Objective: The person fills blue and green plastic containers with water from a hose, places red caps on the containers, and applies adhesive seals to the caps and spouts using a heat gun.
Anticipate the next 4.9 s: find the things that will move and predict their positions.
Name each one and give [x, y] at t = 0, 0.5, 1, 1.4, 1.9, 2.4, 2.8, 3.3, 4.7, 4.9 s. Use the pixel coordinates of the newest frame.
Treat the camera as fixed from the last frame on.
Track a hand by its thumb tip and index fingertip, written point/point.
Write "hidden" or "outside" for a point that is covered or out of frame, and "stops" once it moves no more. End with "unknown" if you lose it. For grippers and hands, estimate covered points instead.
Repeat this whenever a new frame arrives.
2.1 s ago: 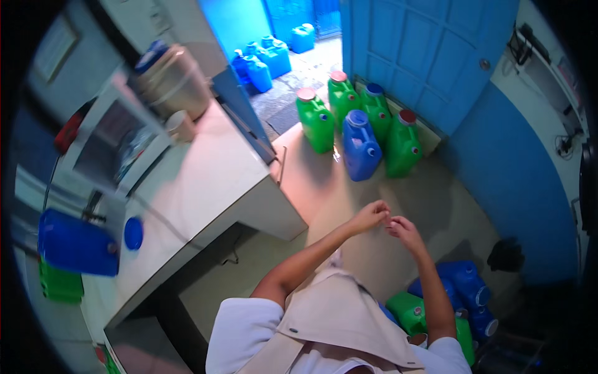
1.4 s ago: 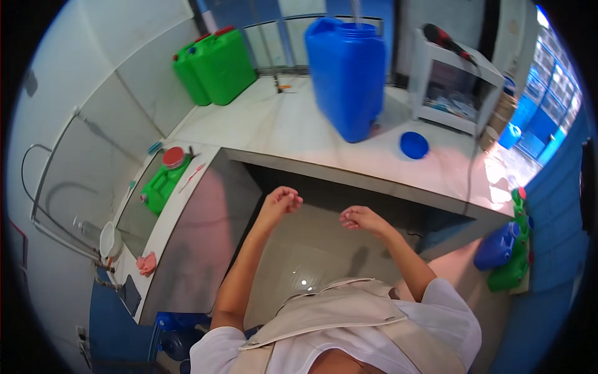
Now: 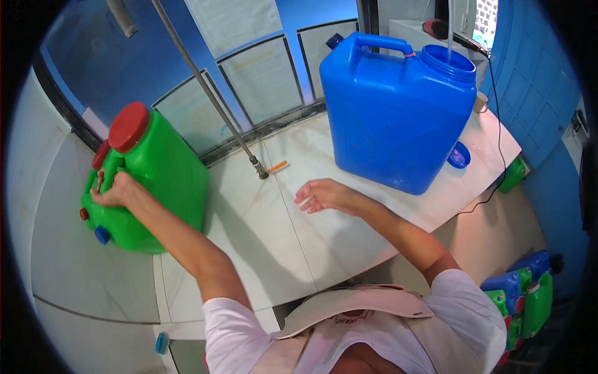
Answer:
green plastic water container with small blue cap: [149, 182] [211, 269] [201, 256] [183, 233] [171, 227] [247, 219] [239, 193] [251, 196] stops
large red screw cap: [129, 126] [353, 238] [358, 233] [340, 225] [358, 204] [368, 207] [373, 203] stops
left hand: [91, 189]/[95, 183] [333, 242]/[326, 252] [344, 226]/[341, 227] [326, 207]/[319, 207] [286, 179]/[282, 187] [118, 139]/[136, 141] [156, 120]/[168, 123] [116, 235]/[112, 223] [446, 156]/[444, 153] [453, 137]/[452, 136]
right hand: [306, 190]/[298, 197] [324, 187]/[305, 207] [327, 249]/[317, 207] [336, 243]/[320, 216] [355, 224]/[354, 190] [341, 206]/[343, 187] [280, 147]/[269, 162] [284, 173]/[279, 170] [423, 120]/[423, 124] [438, 89]/[435, 87]

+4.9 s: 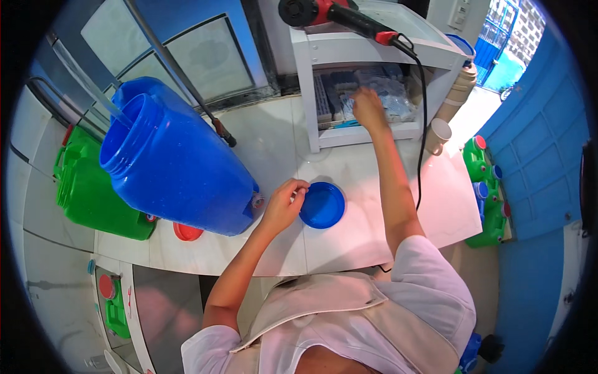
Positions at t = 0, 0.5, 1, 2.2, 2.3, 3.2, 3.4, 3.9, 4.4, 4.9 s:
red and black heat gun: [329, 13] [329, 13] [329, 13] [329, 13] [329, 13] [329, 13] [329, 13] [339, 7] [464, 59] [371, 328]
small printed plastic spout seal: hidden [362, 88] [256, 220] [148, 251] [147, 249] [142, 225] [151, 209] [149, 217] [143, 221] [141, 223]
left hand: [303, 191]/[307, 187] [300, 155]/[307, 153] [263, 209]/[265, 201] [154, 243]/[156, 244] [151, 239]/[152, 240] [148, 222]/[146, 219] [156, 206]/[155, 203] [154, 218]/[156, 215] stops
right hand: [352, 105]/[352, 102] [353, 95]/[356, 90] [260, 143]/[252, 137] [221, 131]/[217, 120] [219, 129]/[216, 119] [236, 137]/[236, 130] [261, 131]/[260, 121] [349, 16]/[350, 10] [478, 94]/[462, 87] outside/[372, 337]

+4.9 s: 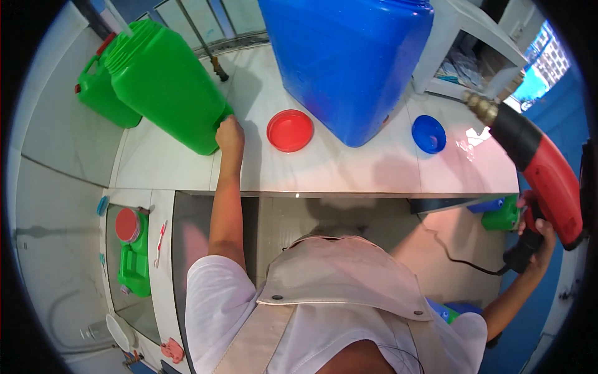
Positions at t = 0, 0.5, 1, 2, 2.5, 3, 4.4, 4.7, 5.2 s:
large blue screw cap: [429, 135] [429, 135] [429, 135] [429, 135] [429, 135] [429, 135] [467, 116] [494, 95] outside
red and black heat gun: [540, 170] [416, 157] [334, 136] [269, 122] [274, 125] [274, 121] [470, 9] [488, 19] [488, 19]
left hand: [234, 123]/[234, 123] [237, 123]/[236, 122] [245, 130]/[242, 126] [224, 133]/[230, 127] [223, 135]/[229, 127] [220, 146]/[225, 139] [462, 118]/[458, 120] [487, 87]/[483, 82] outside
right hand: [540, 221]/[531, 191] [429, 206]/[410, 189] [346, 177]/[337, 169] [276, 147]/[277, 142] [281, 147]/[284, 145] [276, 145]/[276, 144] [475, 9]/[479, 1] [504, 90]/[501, 70] outside

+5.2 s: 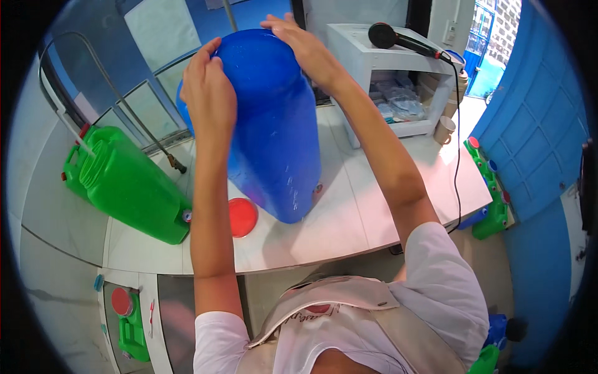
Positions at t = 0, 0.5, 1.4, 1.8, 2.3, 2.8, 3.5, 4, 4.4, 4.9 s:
large blue screw cap: [254, 64] [254, 84] [266, 79] [256, 81] [251, 79] stops
large printed plastic seal band: hidden hidden hidden hidden hidden [344, 99] [404, 101] [362, 68] [253, 84] [250, 82]
left hand: [211, 59]/[216, 41] [223, 72]/[238, 62] [216, 65]/[205, 64] [224, 82]/[238, 70] [292, 74]/[270, 53] [293, 87]/[262, 59] [351, 95]/[345, 85] [358, 73]/[351, 69] [208, 108]/[199, 124] [203, 85]/[210, 68]
right hand: [276, 31]/[266, 23] [272, 60]/[271, 61] [307, 29]/[307, 50] [281, 62]/[281, 64] [398, 90]/[395, 86] [349, 112]/[346, 111] [412, 98]/[406, 93] [401, 94]/[395, 84] [315, 79]/[298, 62] [296, 59]/[279, 44]

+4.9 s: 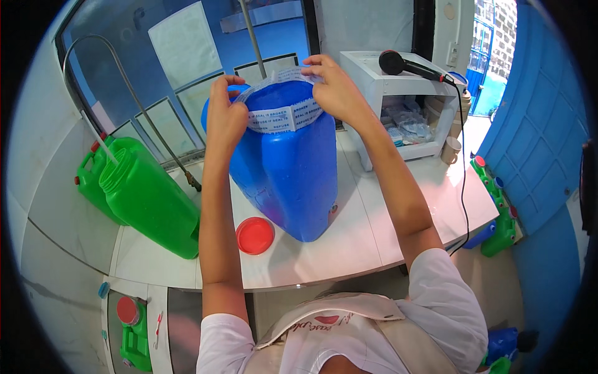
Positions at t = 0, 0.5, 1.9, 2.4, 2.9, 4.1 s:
red and black heat gun: [407, 66] [407, 66] [407, 66] [399, 64] [406, 52] [390, 85]
large printed plastic seal band: [278, 105] [278, 108] [260, 114] [262, 117] [264, 116] [324, 103]
left hand: [235, 104]/[241, 89] [234, 95]/[239, 89] [227, 82]/[235, 95] [260, 85]/[257, 90] [257, 96]/[258, 93] [284, 91]/[298, 85]
right hand: [319, 86]/[304, 72] [304, 68]/[297, 71] [307, 54]/[280, 61] [415, 78]/[413, 72] [408, 66]/[413, 66] [409, 115]/[392, 97]

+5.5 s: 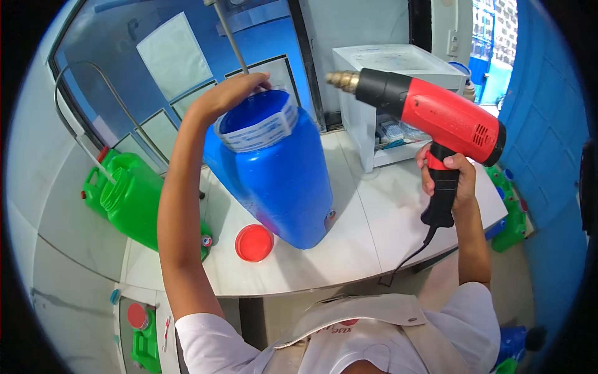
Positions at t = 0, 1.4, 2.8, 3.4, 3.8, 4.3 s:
red and black heat gun: [435, 117] [418, 101] [398, 222] [314, 89] [357, 41] [419, 37]
large printed plastic seal band: [256, 122] [269, 126] [261, 123] stops
left hand: [268, 76]/[268, 90] [280, 104]/[270, 88] [199, 73]/[227, 60] [204, 120]/[207, 96] [228, 142]/[220, 115] [190, 120]/[217, 101]
right hand: [450, 157]/[426, 156] [425, 129]/[404, 133] [391, 298]/[380, 258] [388, 153]/[370, 152] [406, 66]/[391, 80] [439, 59]/[418, 62]

